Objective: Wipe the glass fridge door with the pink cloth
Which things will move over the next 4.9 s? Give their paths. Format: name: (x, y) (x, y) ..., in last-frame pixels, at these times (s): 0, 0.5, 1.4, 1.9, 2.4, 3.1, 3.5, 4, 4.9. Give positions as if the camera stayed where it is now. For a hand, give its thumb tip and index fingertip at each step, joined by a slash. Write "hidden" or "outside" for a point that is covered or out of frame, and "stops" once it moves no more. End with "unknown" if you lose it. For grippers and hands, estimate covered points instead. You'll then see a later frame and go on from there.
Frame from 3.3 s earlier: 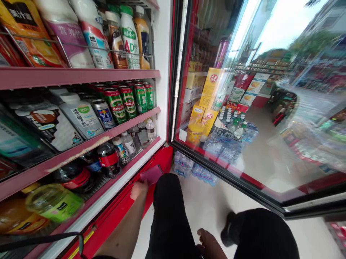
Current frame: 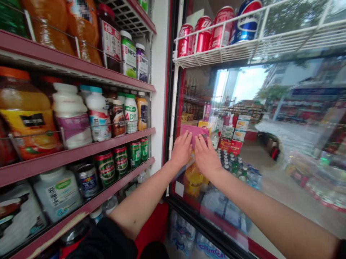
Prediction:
pink cloth: (194, 136) (195, 138) (185, 128) (199, 130) (222, 136) (185, 123) (202, 125) (245, 134) (217, 127)
left hand: (191, 144)/(193, 134) (190, 149)/(192, 135) (184, 138)/(183, 125) (198, 142)/(197, 128) (216, 148)/(217, 133) (184, 132)/(183, 120) (201, 137)/(201, 123) (243, 148)/(244, 131) (211, 139)/(217, 126)
right hand: (197, 153)/(193, 145) (198, 152)/(194, 139) (187, 140)/(183, 127) (201, 144)/(199, 129) (220, 153)/(220, 135) (185, 136)/(183, 122) (202, 142)/(202, 125) (247, 154)/(248, 134) (215, 143)/(218, 127)

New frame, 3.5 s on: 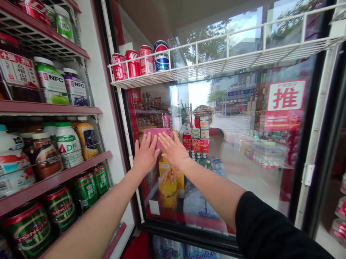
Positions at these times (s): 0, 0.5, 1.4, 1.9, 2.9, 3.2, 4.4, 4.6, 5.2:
pink cloth: (157, 138) (190, 137) (169, 137) (196, 138) (216, 138) (216, 139) (271, 162) (273, 156) (274, 147)
left hand: (158, 149)/(156, 136) (192, 149)/(189, 135) (167, 148)/(169, 135) (194, 150)/(196, 136) (213, 152)/(215, 137) (217, 157)/(216, 139) (269, 181)/(272, 162) (270, 174)/(273, 155) (273, 166)/(276, 147)
right hand: (162, 153)/(157, 138) (196, 153)/(192, 137) (172, 151)/(170, 137) (198, 155)/(197, 138) (213, 155)/(216, 137) (215, 158)/(217, 138) (267, 177)/(272, 160) (268, 170)/(273, 153) (270, 162)/(273, 146)

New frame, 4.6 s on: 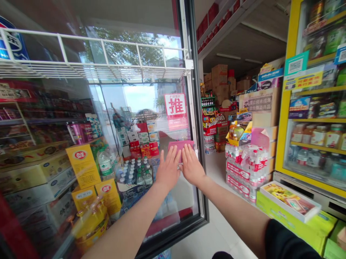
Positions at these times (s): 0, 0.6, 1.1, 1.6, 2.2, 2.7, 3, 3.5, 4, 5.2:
pink cloth: (181, 151) (181, 144) (180, 162) (162, 143) (160, 174) (136, 141) (133, 148) (136, 185) (111, 150) (113, 196)
left hand: (180, 167)/(181, 150) (180, 160)/(181, 144) (177, 180)/(178, 163) (163, 162)/(161, 143) (160, 195)/(157, 176) (138, 159)/(132, 140) (135, 167)/(129, 148) (138, 205)/(132, 186) (113, 169)/(104, 149) (117, 217)/(109, 198)
right hand: (180, 163)/(181, 149) (180, 157)/(181, 143) (180, 175)/(179, 160) (164, 157)/(163, 141) (162, 189)/(159, 173) (142, 154)/(136, 138) (136, 164)/(132, 146) (142, 199)/(134, 184) (118, 165)/(109, 147) (120, 212)/(112, 196)

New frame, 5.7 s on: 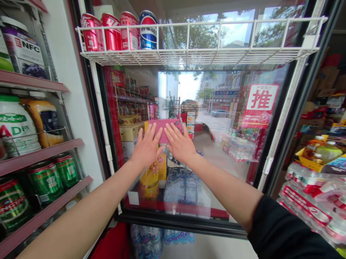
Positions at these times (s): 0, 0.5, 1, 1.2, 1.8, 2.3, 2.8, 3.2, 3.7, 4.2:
pink cloth: (164, 131) (162, 132) (158, 159) (156, 162) (141, 122) (141, 152) (133, 136) (126, 126) (124, 137) (130, 161)
left hand: (164, 146)/(161, 129) (160, 146)/(159, 130) (158, 174)/(156, 159) (156, 177)/(154, 161) (139, 138)/(138, 122) (128, 166)/(136, 152) (125, 154)/(130, 134) (119, 143)/(124, 123) (116, 149)/(123, 135) (123, 173)/(126, 160)
right hand: (167, 145)/(164, 128) (164, 147)/(161, 130) (163, 173)/(158, 159) (162, 175)/(156, 161) (146, 137)/(138, 122) (146, 167)/(138, 154) (132, 151)/(129, 136) (116, 141)/(117, 126) (118, 153)/(117, 138) (129, 174)/(122, 163)

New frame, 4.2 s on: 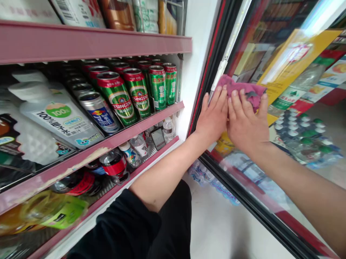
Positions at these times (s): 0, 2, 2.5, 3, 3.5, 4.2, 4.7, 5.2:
pink cloth: (240, 99) (326, 85) (280, 143) hidden outside hidden hidden outside
left hand: (222, 112)/(229, 95) (300, 114)/(328, 86) (259, 157)/(271, 139) outside outside unknown

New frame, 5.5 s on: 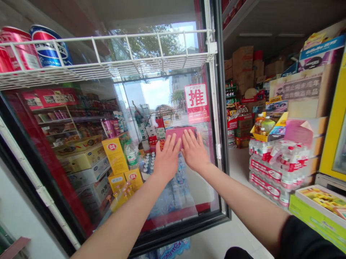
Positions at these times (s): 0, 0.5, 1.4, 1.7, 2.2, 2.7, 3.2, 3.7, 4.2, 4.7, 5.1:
pink cloth: (181, 137) (194, 115) (199, 120) (194, 96) (200, 114) (202, 135) (202, 141) (208, 152) (205, 158) (202, 145) (202, 152)
left hand: (176, 154)/(180, 140) (192, 133)/(194, 118) (199, 137)/(201, 123) (196, 112)/(199, 98) (199, 128)/(203, 115) (199, 150)/(206, 138) (199, 157)/(205, 146) (205, 172)/(207, 157) (200, 174)/(206, 161) (201, 158)/(206, 148) (201, 165)/(208, 155)
right hand: (182, 149)/(181, 136) (196, 126)/(196, 114) (203, 130)/(201, 118) (200, 105)/(199, 93) (202, 118)/(200, 114) (203, 141)/(203, 134) (203, 149)/(203, 142) (207, 161)/(202, 152) (205, 164)/(204, 157) (206, 152)/(204, 147) (206, 161)/(204, 153)

